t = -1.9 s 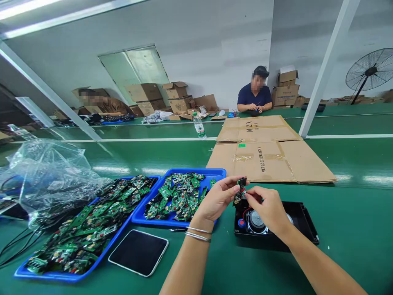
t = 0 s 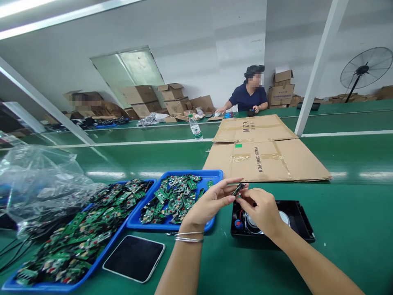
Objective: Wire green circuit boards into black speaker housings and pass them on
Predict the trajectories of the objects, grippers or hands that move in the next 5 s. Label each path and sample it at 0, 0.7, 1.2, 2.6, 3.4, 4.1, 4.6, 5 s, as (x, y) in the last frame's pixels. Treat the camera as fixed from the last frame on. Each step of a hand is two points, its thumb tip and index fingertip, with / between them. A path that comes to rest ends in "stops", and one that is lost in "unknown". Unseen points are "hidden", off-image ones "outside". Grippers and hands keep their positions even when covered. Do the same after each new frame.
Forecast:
small green circuit board: (238, 189) (239, 196) (242, 198) (245, 199) (246, 196) (246, 198) (246, 196) (245, 195)
left hand: (237, 197)/(242, 179) (238, 207)/(247, 188) (234, 186)/(243, 182) (255, 207)/(249, 197) (255, 202)/(249, 194) (254, 204)/(251, 196) (253, 203)/(252, 195) (250, 198)/(252, 193)
right hand: (239, 198)/(239, 200) (239, 199)/(242, 208) (243, 194)/(238, 201) (262, 212)/(263, 216) (262, 209)/(263, 216) (260, 211)/(267, 217) (259, 209)/(265, 216) (253, 204)/(261, 212)

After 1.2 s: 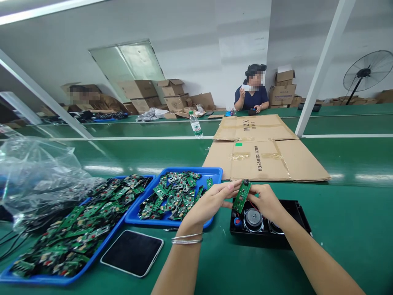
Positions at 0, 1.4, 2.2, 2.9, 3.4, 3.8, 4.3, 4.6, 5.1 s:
left hand: (235, 184)/(243, 181) (255, 206)/(249, 195) (255, 201)/(248, 192) (254, 202)/(251, 194) (253, 202)/(252, 194) (250, 196)/(252, 192) (246, 197)/(252, 193) (245, 198)/(253, 192) (247, 202)/(250, 197)
right hand: (243, 193)/(237, 199) (262, 210)/(262, 215) (262, 208)/(262, 215) (260, 210)/(266, 215) (259, 208)/(264, 215) (252, 202)/(260, 211) (253, 204)/(260, 206) (253, 205)/(261, 208) (263, 203)/(258, 203)

